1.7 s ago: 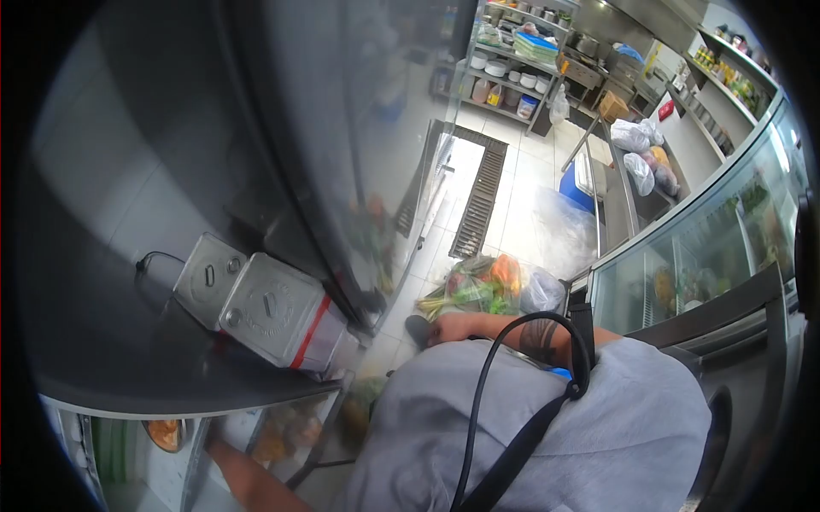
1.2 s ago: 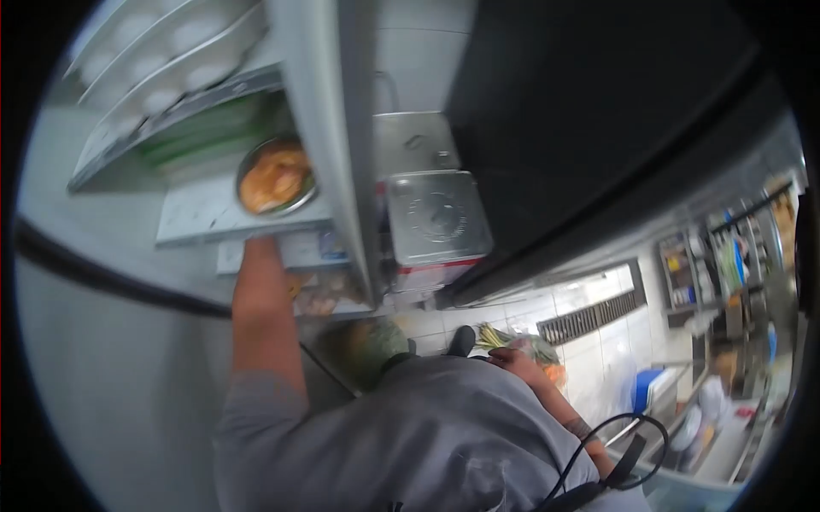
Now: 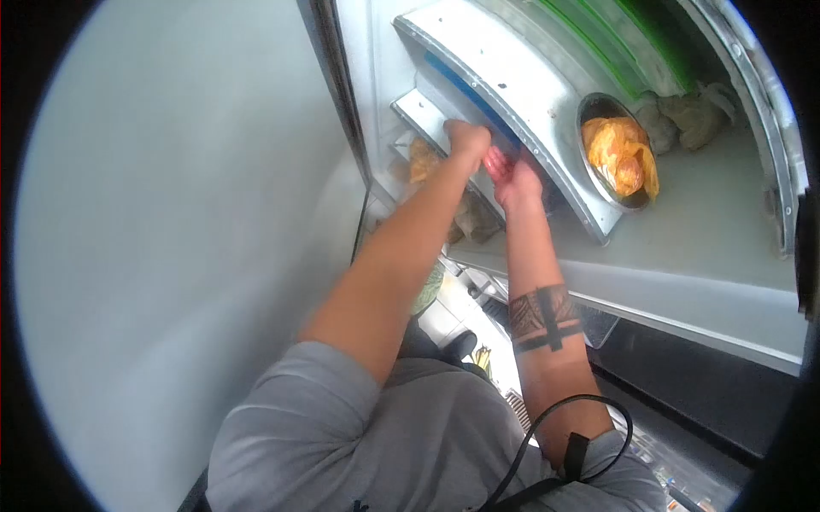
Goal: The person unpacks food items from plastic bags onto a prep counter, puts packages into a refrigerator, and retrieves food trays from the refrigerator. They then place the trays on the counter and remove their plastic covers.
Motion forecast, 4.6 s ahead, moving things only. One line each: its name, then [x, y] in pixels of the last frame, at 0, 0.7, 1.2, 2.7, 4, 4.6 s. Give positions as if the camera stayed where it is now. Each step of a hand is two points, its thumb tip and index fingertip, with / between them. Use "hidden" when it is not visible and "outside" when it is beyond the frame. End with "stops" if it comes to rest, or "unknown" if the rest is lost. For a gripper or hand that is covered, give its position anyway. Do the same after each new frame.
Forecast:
clear lidded food container with label: [469, 131] [438, 162] [427, 237] [510, 503] outside [646, 477]
left hand: [480, 133]/[460, 125] [439, 203]/[421, 190] [397, 306]/[405, 283] [565, 448]/[565, 438] [610, 503]/[606, 502] [650, 474]/[650, 471]
right hand: [524, 146]/[504, 147] [511, 142]/[516, 139] [454, 306]/[465, 270] outside outside [572, 507]/[569, 505]

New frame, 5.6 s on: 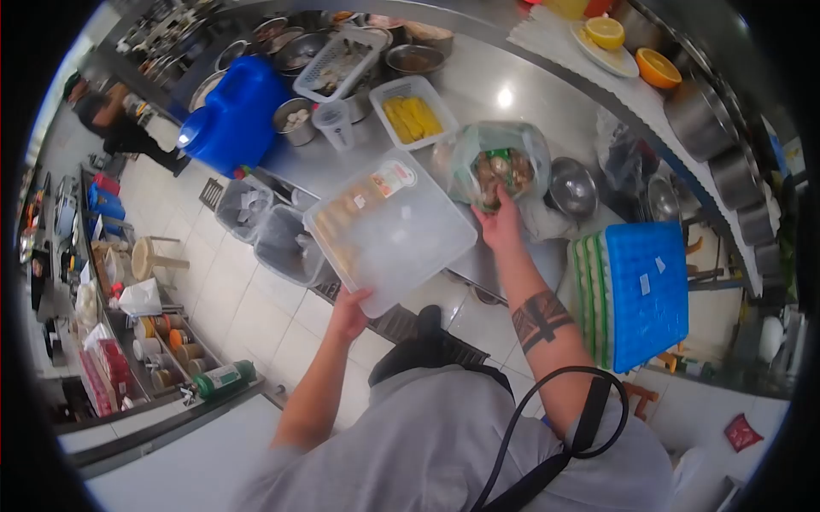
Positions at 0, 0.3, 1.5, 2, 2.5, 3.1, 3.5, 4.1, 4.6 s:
clear lidded food container with label: [391, 232] [419, 216] [413, 210] [413, 210] [413, 210] [413, 210] hidden hidden hidden
stack of food trays with blue top lid: [634, 294] [634, 294] [631, 285] [640, 297] [591, 350] outside outside outside outside
clear and green bag of food: [497, 166] [519, 145] [519, 145] [519, 145] [519, 145] hidden hidden hidden hidden
left hand: [370, 291]/[365, 269] [426, 277]/[416, 257] [616, 290]/[587, 302] [627, 308]/[601, 314] [559, 410]/[537, 398] outside outside outside outside
right hand: [500, 186]/[494, 185] [560, 185]/[558, 178] [675, 263]/[657, 262] [686, 276]/[671, 272] [648, 290]/[625, 291] outside outside outside outside

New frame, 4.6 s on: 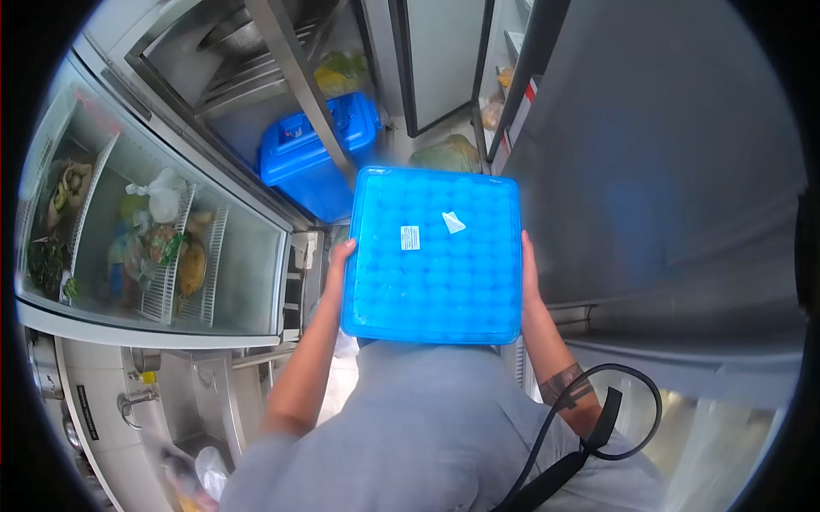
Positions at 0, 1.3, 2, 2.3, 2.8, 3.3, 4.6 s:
stack of food trays with blue top lid: [433, 256] [458, 56] [473, 59] [488, 44] [519, 31] [531, 35] hidden
left hand: [350, 239]/[375, 240] [416, 37]/[426, 49] [429, 52]/[442, 54] [456, 38]/[469, 41] [499, 20]/[512, 23] [534, 26]/[543, 35] [550, 43]/[555, 51]
right hand: [525, 230]/[491, 227] [513, 62]/[495, 66] [512, 71]/[499, 68] [522, 56]/[512, 55] [551, 46]/[549, 47] [506, 42]/[506, 54] [532, 27]/[536, 33]

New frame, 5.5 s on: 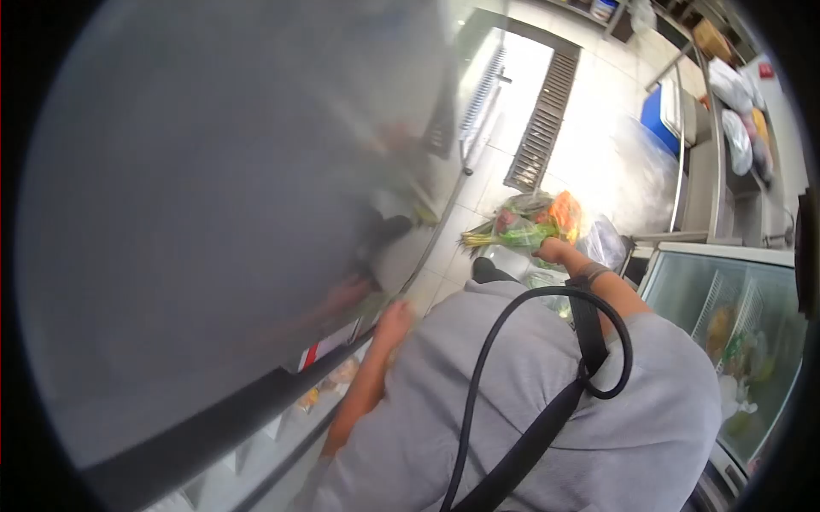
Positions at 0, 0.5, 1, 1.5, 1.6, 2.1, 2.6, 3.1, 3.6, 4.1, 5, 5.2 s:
left hand: [411, 311]/[407, 302] [473, 178]/[466, 183] [537, 121]/[524, 123] [547, 43]/[538, 45] [555, 34]/[546, 38] [548, 2]/[540, 8] outside outside outside outside outside outside
right hand: [530, 255]/[542, 252] [554, 235]/[557, 233] [608, 166]/[606, 176] [621, 134]/[618, 143] [619, 123]/[616, 132] [640, 56]/[642, 64] outside outside outside stops

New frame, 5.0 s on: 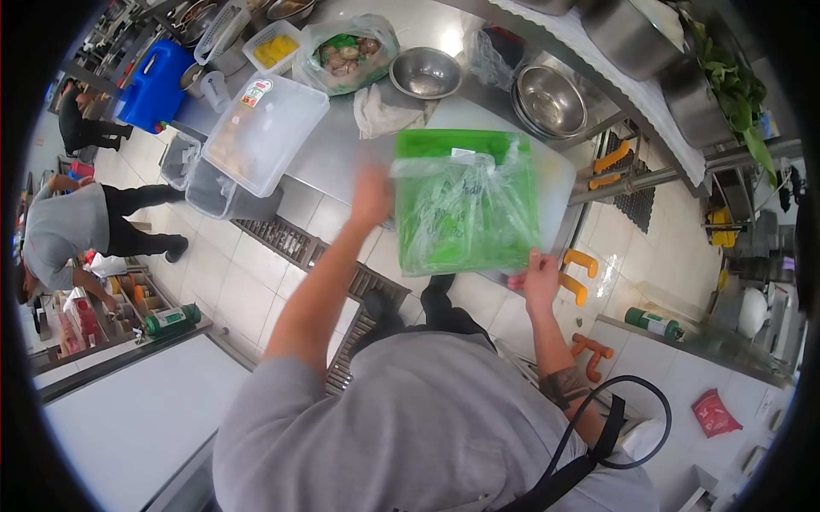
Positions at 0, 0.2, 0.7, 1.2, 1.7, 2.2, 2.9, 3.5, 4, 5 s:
clear plastic bag cover: [466, 209] [461, 214] [459, 231] [452, 239] [465, 244] [465, 232] [282, 253] [209, 232] [197, 183] [214, 183]
green tray lid: [466, 201] [462, 204] [461, 213] [456, 220] [471, 222] [463, 200] [471, 178] [471, 178] [471, 178] [463, 169]
clear tray of dumplings: [466, 205] [463, 208] [463, 217] [457, 223] [472, 226] [464, 204] [471, 183] stops
left hand: [387, 185]/[392, 177] [388, 190]/[387, 188] [413, 265]/[393, 254] [410, 257]/[412, 250] [407, 265]/[396, 262] [403, 231]/[406, 238] [258, 262]/[263, 257] [194, 232]/[203, 232] [172, 182]/[180, 186] [239, 236]/[240, 239]
right hand: [535, 250]/[535, 259] [534, 252]/[529, 261] [532, 269]/[523, 277] [521, 211]/[535, 216] [538, 161]/[539, 166] [526, 295]/[522, 301] [372, 297]/[377, 308] [397, 282]/[406, 288] [323, 240]/[328, 250] [387, 139]/[392, 132]

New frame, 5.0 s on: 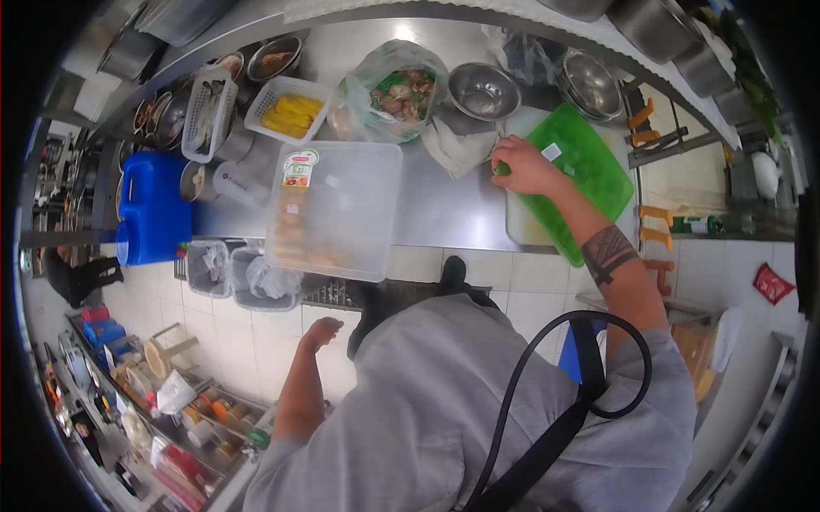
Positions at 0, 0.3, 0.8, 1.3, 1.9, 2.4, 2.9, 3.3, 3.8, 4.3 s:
green tray lid: [568, 179] [566, 182] [572, 179] [657, 180] [702, 177] [698, 189] [603, 198] [588, 195] [588, 195] hidden
clear tray of dumplings: [565, 183] [564, 186] [567, 184] [561, 190] [557, 191] [556, 202] [576, 202] [573, 195] stops
left hand: [341, 321]/[340, 323] [380, 313]/[374, 309] [490, 255]/[485, 247] [536, 212]/[518, 213] [536, 223]/[526, 219] [510, 221]/[501, 184] [531, 201]/[532, 171] [531, 184]/[524, 176] [496, 317]/[486, 304] [503, 467]/[489, 463]
right hand: [500, 176]/[502, 167] [487, 170]/[496, 166] [496, 159]/[508, 156] [620, 142]/[638, 129] [722, 173]/[721, 145] [733, 186]/[729, 183] [638, 165]/[636, 161] [634, 193]/[638, 184] [561, 276]/[550, 261] [497, 416]/[489, 406]

